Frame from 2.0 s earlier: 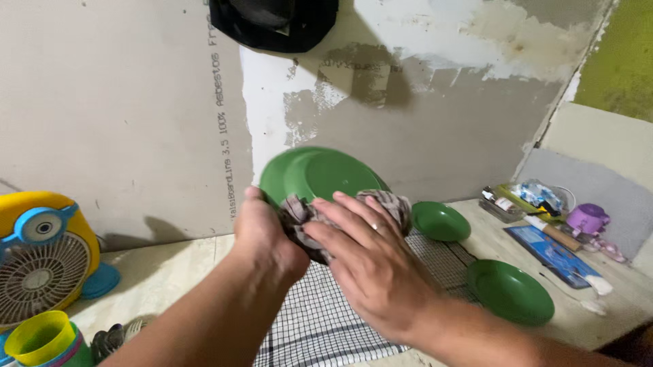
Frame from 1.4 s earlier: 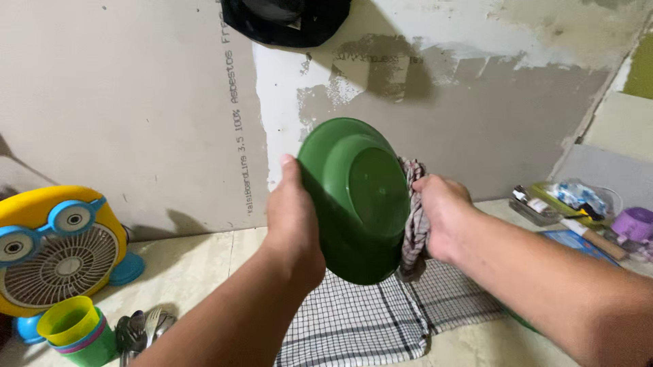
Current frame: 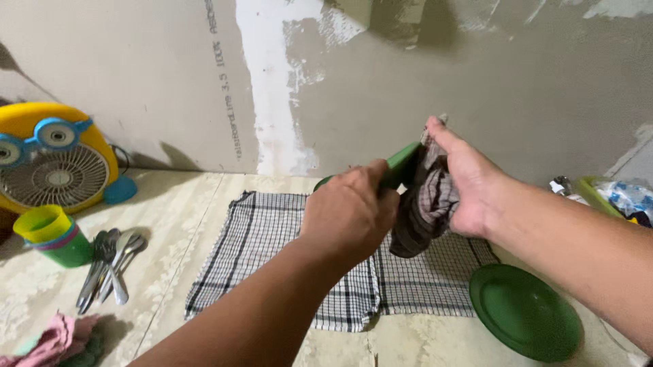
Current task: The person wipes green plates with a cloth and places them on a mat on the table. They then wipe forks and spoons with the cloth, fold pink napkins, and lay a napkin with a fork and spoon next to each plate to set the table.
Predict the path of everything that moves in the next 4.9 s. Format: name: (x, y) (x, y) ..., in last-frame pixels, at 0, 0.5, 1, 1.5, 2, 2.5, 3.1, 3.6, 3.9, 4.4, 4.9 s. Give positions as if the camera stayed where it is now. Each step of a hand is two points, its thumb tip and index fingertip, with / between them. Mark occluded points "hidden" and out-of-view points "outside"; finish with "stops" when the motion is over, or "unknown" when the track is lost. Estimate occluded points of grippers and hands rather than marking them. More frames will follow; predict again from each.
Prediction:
green plate: (398, 166) (379, 181) (373, 224) (365, 263) (357, 282) (353, 288) (353, 286) (348, 275) stops
gray-brown checked dishcloth: (425, 199) (454, 212) (453, 249) (437, 282) (423, 304) (418, 308) (419, 307) (433, 280) (393, 237) (215, 205) (67, 220)
left hand: (385, 192)/(377, 176) (353, 163)/(329, 138) (315, 221)/(306, 208) (316, 266)/(312, 252) (313, 285)/(306, 265) (308, 292)/(304, 271) (305, 292)/(302, 270) (295, 267)/(277, 256) (284, 236)/(274, 226) (219, 182)/(226, 186) (97, 196)/(104, 188)
right hand: (427, 134)/(402, 167) (439, 177)/(433, 190) (429, 216)/(448, 206) (415, 255)/(441, 237) (402, 278)/(415, 266) (399, 286)/(412, 270) (397, 284)/(409, 270) (409, 239)/(422, 258) (382, 203)/(397, 207) (225, 170)/(224, 180) (112, 188)/(115, 183)

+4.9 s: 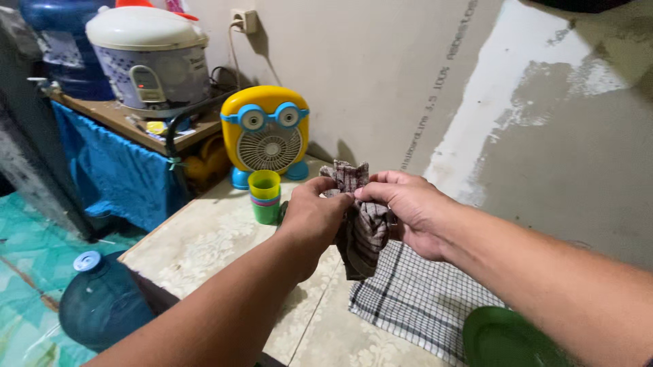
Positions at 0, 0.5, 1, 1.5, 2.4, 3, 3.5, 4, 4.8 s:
gray-brown checked dishcloth: (360, 222) (351, 235) (346, 270) (333, 283) (317, 287) (317, 287) (317, 287) (317, 287) hidden
pink napkin with green backing: (264, 287) (264, 287) (264, 287) (264, 277) (252, 247) (279, 200) (354, 185) (428, 191) (597, 199)
left hand: (350, 197)/(342, 186) (311, 213)/(310, 208) (257, 256)/(261, 247) (261, 279)/(250, 261) (246, 227)/(248, 229) (261, 183)/(270, 167) (310, 177)/(322, 154) (405, 159)/(398, 156) (563, 178)/(538, 168)
right hand: (362, 193)/(360, 188) (339, 211)/(342, 205) (332, 253)/(341, 246) (323, 272)/(331, 262) (258, 245)/(263, 236) (299, 155)/(287, 162) (386, 135)/(360, 153) (469, 182)/(459, 176) (635, 168)/(596, 167)

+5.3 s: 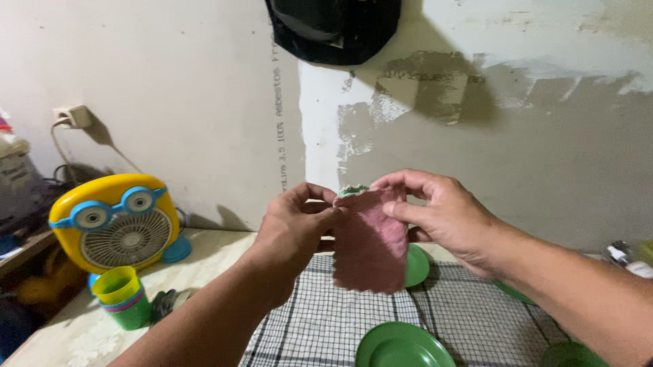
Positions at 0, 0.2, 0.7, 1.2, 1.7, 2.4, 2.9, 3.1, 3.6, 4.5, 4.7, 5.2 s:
pink napkin with green backing: (370, 240) (380, 240) (369, 232) (357, 229) (362, 211) (436, 181) (465, 182) (458, 184) (446, 211) (415, 222) (435, 220) (517, 217)
left hand: (342, 209)/(337, 206) (351, 209)/(349, 189) (346, 196)/(354, 190) (335, 190)/(342, 185) (341, 162)/(347, 166) (413, 154)/(399, 129) (435, 151)/(429, 160) (435, 159)/(425, 156) (417, 172)/(411, 158) (391, 171)/(408, 172) (414, 169)/(434, 169) (499, 208)/(496, 206)
right hand: (388, 206)/(375, 189) (389, 196)/(380, 200) (381, 188)/(376, 196) (369, 186)/(370, 193) (400, 159)/(395, 167) (470, 156)/(453, 162) (483, 162)/(469, 174) (479, 168)/(470, 182) (446, 168)/(433, 176) (445, 172)/(431, 196) (458, 184)/(449, 194) (538, 184)/(520, 196)

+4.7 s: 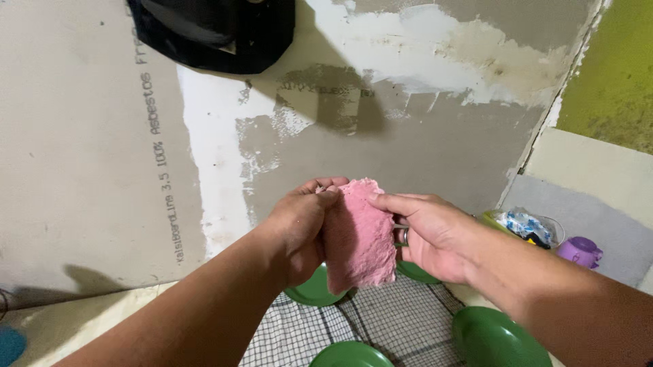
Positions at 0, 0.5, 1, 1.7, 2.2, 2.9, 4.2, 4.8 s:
pink napkin with green backing: (359, 234) (435, 209) (436, 251) (422, 245) (410, 249) (395, 260) (377, 277) (376, 279)
left hand: (332, 186)/(349, 184) (407, 212)/(403, 209) (420, 268)/(401, 247) (407, 274)/(392, 246) (401, 276)/(383, 247) (379, 282)/(365, 249) (352, 308)/(366, 301) (360, 309)/(349, 272)
right hand: (374, 195)/(366, 206) (428, 185)/(415, 196) (430, 251)/(421, 254) (422, 247)/(410, 246) (415, 254)/(404, 250) (402, 264)/(387, 256) (384, 284)/(374, 276) (382, 289)/(376, 279)

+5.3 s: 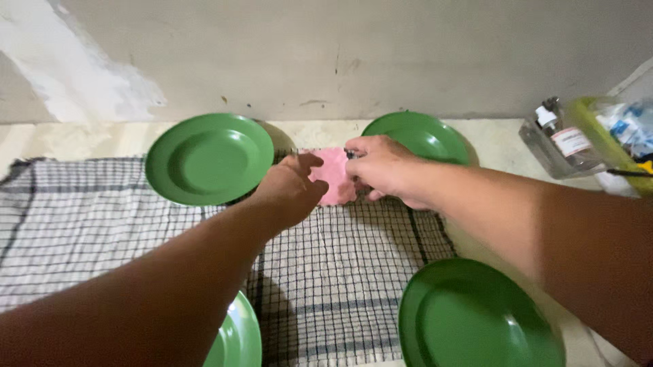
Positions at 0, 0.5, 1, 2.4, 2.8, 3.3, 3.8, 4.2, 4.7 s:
left hand: (323, 186)/(317, 160) (308, 178)/(308, 160) (268, 148)/(280, 135) unknown
right hand: (347, 170)/(348, 149) (354, 143)/(342, 139) (304, 123)/(303, 127) unknown

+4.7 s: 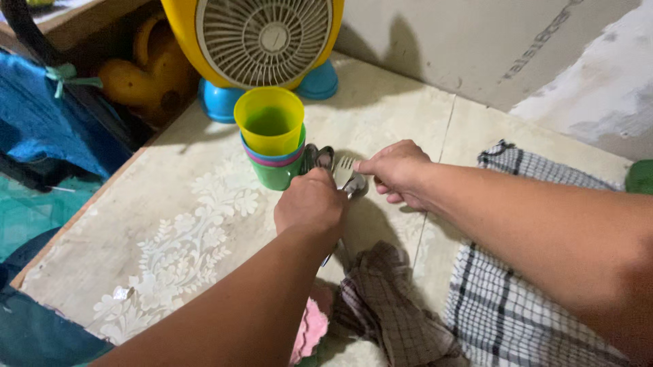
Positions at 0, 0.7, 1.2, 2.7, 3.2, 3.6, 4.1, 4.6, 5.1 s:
gray-brown checked dishcloth: (393, 311) (393, 311) (393, 311) (393, 311) (393, 310) (507, 249) outside hidden hidden
white plastic fork: hidden hidden hidden (346, 148) (344, 160) (414, 133) outside outside hidden
metal spoon: (354, 188) (354, 188) (353, 185) (362, 161) (363, 172) (452, 152) outside hidden hidden
left hand: (341, 196)/(329, 191) (330, 196)/(328, 194) (340, 193)/(332, 190) (351, 166)/(347, 169) (358, 179)/(353, 182) (429, 163)/(416, 166) outside outside unknown
right hand: (354, 167)/(369, 176) (342, 168)/(352, 170) (345, 162)/(358, 163) (387, 159)/(382, 160) (381, 282)/(366, 244) (473, 188)/(458, 195) outside unknown

